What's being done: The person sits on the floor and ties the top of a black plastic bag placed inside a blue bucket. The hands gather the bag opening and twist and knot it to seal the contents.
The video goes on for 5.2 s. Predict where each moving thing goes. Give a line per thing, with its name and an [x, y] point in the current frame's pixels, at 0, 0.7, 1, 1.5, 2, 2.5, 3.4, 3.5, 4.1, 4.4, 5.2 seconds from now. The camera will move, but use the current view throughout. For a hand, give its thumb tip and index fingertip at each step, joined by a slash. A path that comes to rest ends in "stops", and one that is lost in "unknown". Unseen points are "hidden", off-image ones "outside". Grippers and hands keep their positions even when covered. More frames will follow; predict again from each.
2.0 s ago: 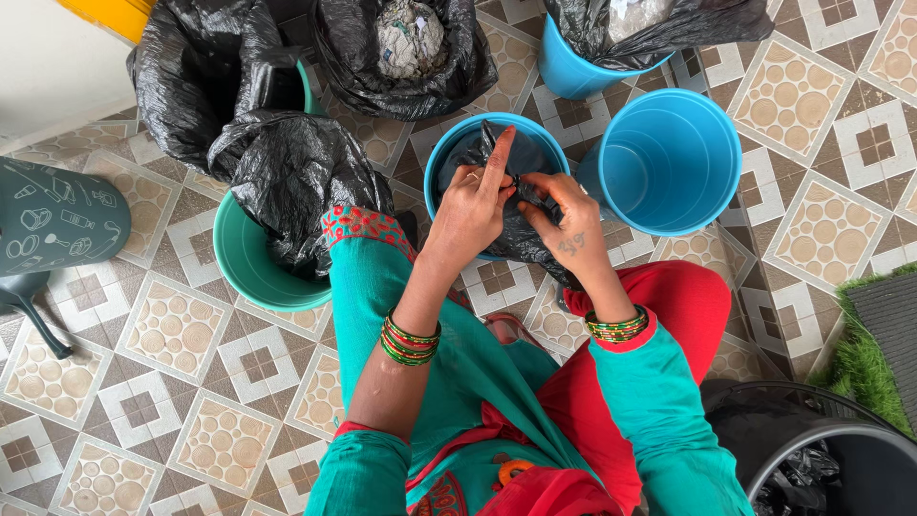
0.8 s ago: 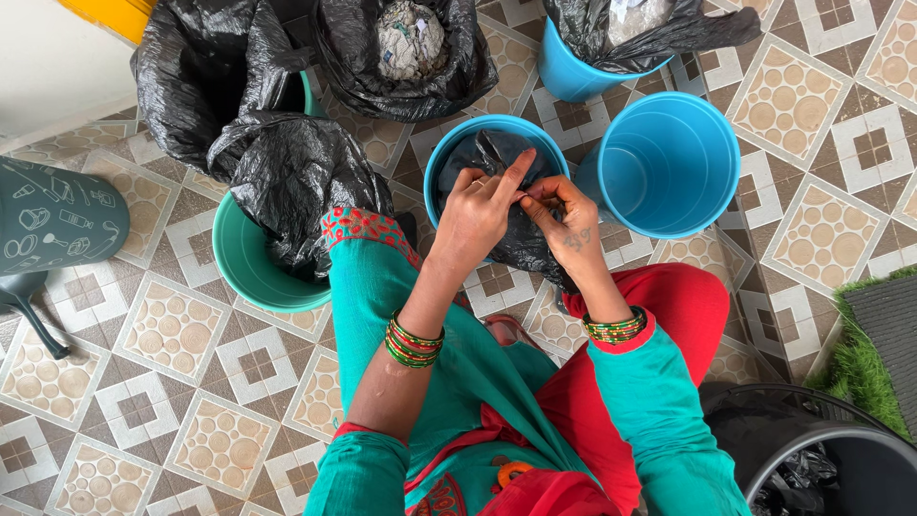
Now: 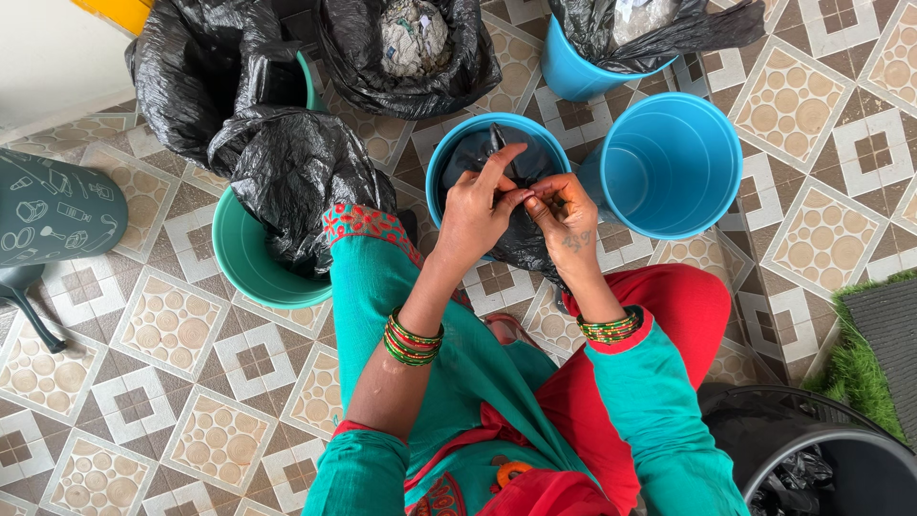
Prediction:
black plastic bag: [517, 209] [513, 216] [512, 216] [513, 216] [514, 216] [515, 219] [516, 221] [516, 221] [512, 218] [520, 215] [503, 228]
left hand: [527, 193]/[522, 147] [520, 196]/[536, 154] [523, 197]/[537, 155] [520, 199]/[544, 157] [521, 199]/[545, 158] [521, 200]/[546, 161] [518, 203]/[545, 164] [517, 201]/[542, 161] [517, 193]/[520, 148] [484, 201]/[509, 197] [509, 180]/[496, 164]
right hand: [526, 200]/[535, 194] [518, 215]/[535, 202] [519, 217]/[536, 206] [521, 214]/[535, 203] [522, 213]/[537, 204] [523, 213]/[539, 204] [522, 213]/[538, 204] [524, 213]/[540, 205] [522, 198]/[527, 174] [551, 174]/[556, 170] [498, 219]/[503, 206]

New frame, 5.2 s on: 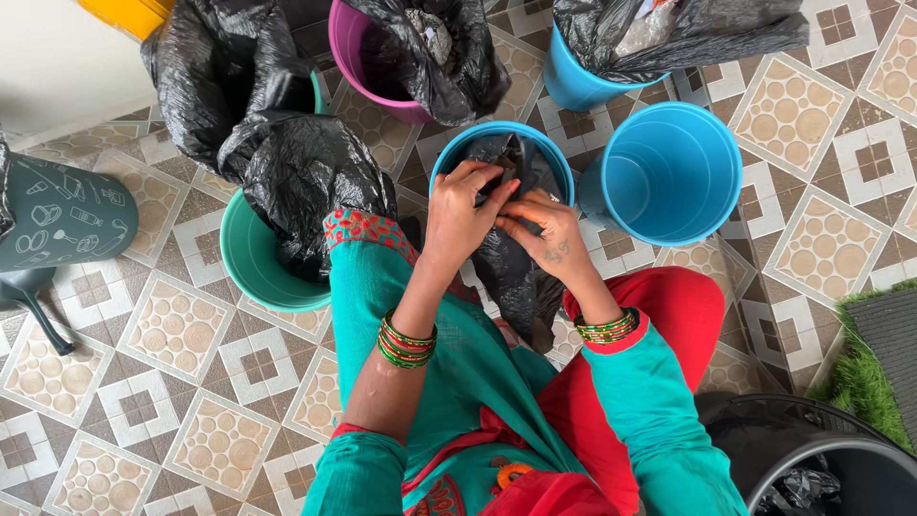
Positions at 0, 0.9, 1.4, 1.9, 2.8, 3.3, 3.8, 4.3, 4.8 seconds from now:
black plastic bag: [504, 234] [518, 218] [513, 220] stops
left hand: [511, 187]/[499, 171] [511, 203]/[508, 201] [506, 188]/[503, 179] [510, 195]/[504, 181] [503, 195]/[504, 191] [499, 185]/[498, 180] [501, 191]/[502, 183] [505, 198]/[504, 195] [500, 191]/[499, 184]
right hand: [500, 224]/[505, 212] [538, 193]/[539, 180] [516, 204]/[518, 191] [507, 211]/[514, 189] [526, 202]/[535, 177] [506, 216]/[522, 189] [515, 200]/[519, 193] [514, 201]/[525, 182] [517, 202]/[520, 194]

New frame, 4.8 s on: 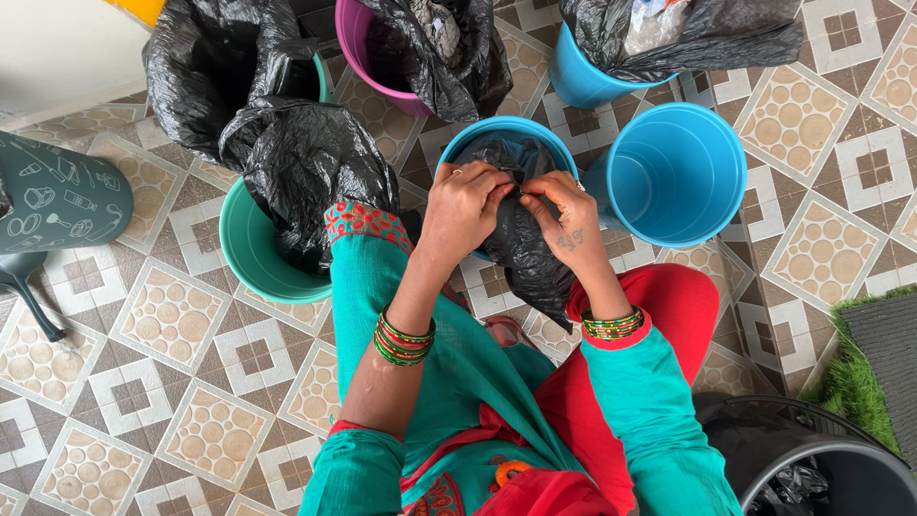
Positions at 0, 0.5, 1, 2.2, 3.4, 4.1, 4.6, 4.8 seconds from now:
right hand: [523, 199]/[527, 191] [522, 197]/[530, 188] [516, 200]/[527, 190] [518, 203]/[525, 190] [520, 197]/[529, 178] [524, 196]/[528, 189] [524, 194]/[539, 177] [536, 183]/[549, 168]

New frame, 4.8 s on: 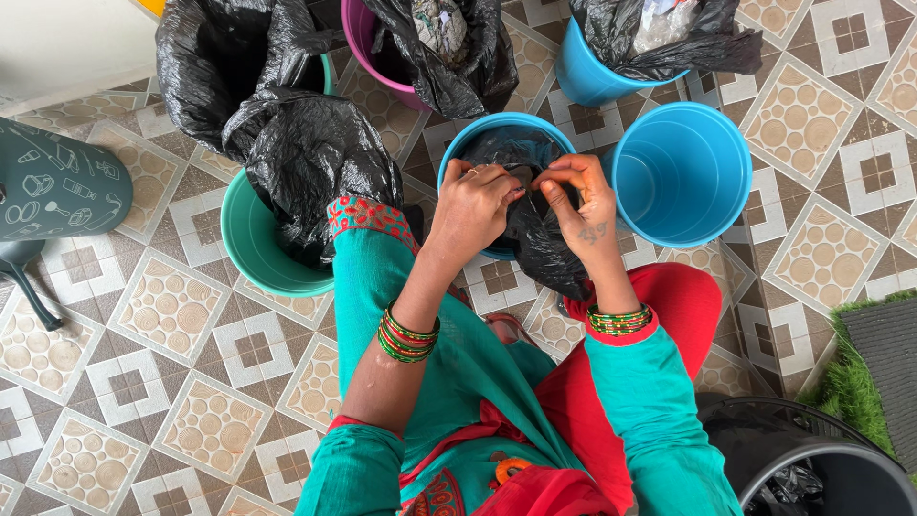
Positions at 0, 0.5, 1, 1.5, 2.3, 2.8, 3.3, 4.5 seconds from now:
right hand: [541, 181]/[555, 165] [530, 194]/[533, 189] [530, 187]/[537, 171] [529, 188]/[548, 166] [527, 209]/[526, 200] [522, 200]/[525, 191] [520, 208]/[531, 186] [520, 203]/[523, 191]

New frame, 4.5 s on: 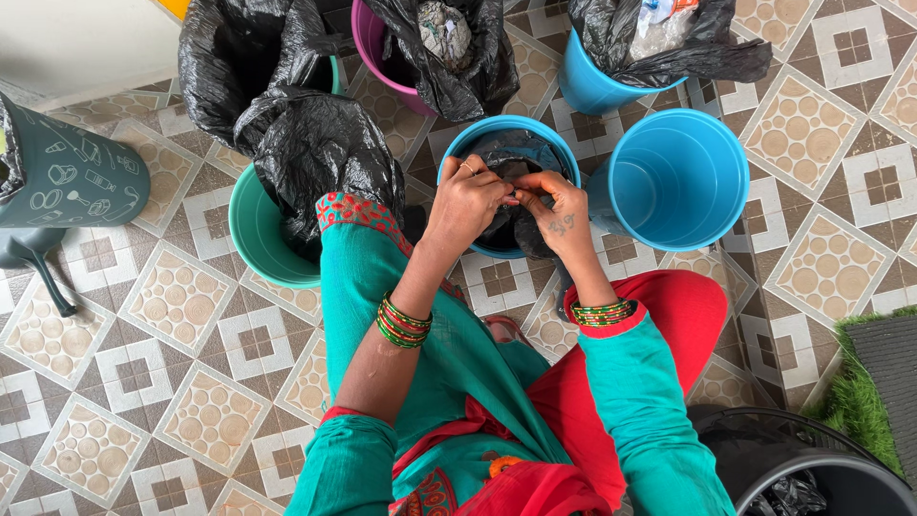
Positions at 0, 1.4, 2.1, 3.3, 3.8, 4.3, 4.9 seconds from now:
black plastic bag: [512, 206] [510, 205] [512, 201] [522, 191] stops
left hand: [505, 198]/[507, 189] [511, 199]/[518, 153] [505, 196]/[514, 167] [515, 203]/[523, 161] [521, 213]/[530, 159] [521, 212]/[524, 154] [512, 209]/[513, 151]
right hand: [516, 193]/[519, 182] [517, 190]/[522, 184] [525, 203]/[526, 192] [534, 209]/[535, 198] [536, 207]/[535, 196] [533, 205]/[541, 185] [539, 203]/[538, 194]

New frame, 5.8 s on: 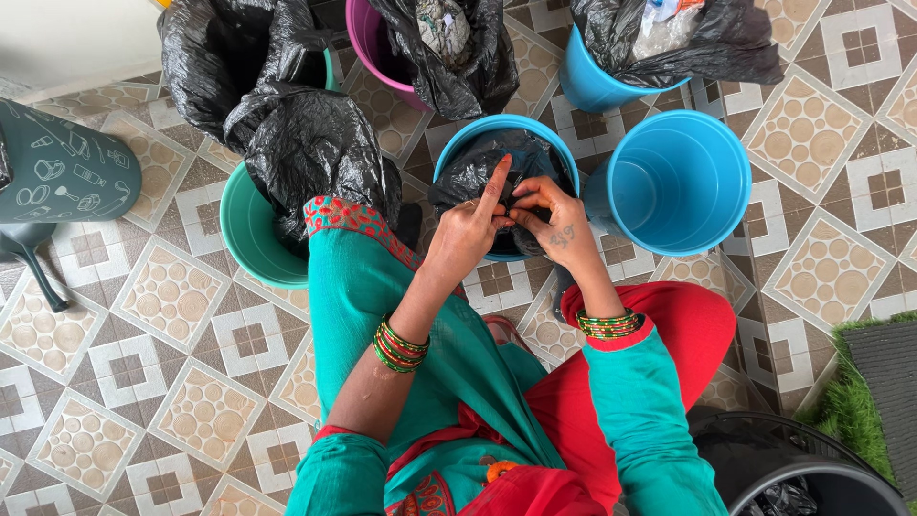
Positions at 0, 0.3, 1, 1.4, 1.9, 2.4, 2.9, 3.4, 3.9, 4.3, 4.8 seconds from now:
left hand: [505, 220]/[504, 160] [498, 215]/[499, 157] [504, 220]/[496, 162] [509, 224]/[502, 169] [505, 219]/[497, 164] [503, 220]/[500, 165] [499, 210]/[487, 159] stops
right hand: [512, 215]/[519, 193] [518, 208]/[522, 190] [519, 220]/[518, 204] [526, 222]/[527, 195] [523, 222]/[529, 197] [525, 219]/[530, 197] [530, 219]/[524, 193] [523, 213]/[527, 186] [515, 209]/[522, 185] [514, 209]/[520, 184] [517, 205]/[528, 177]

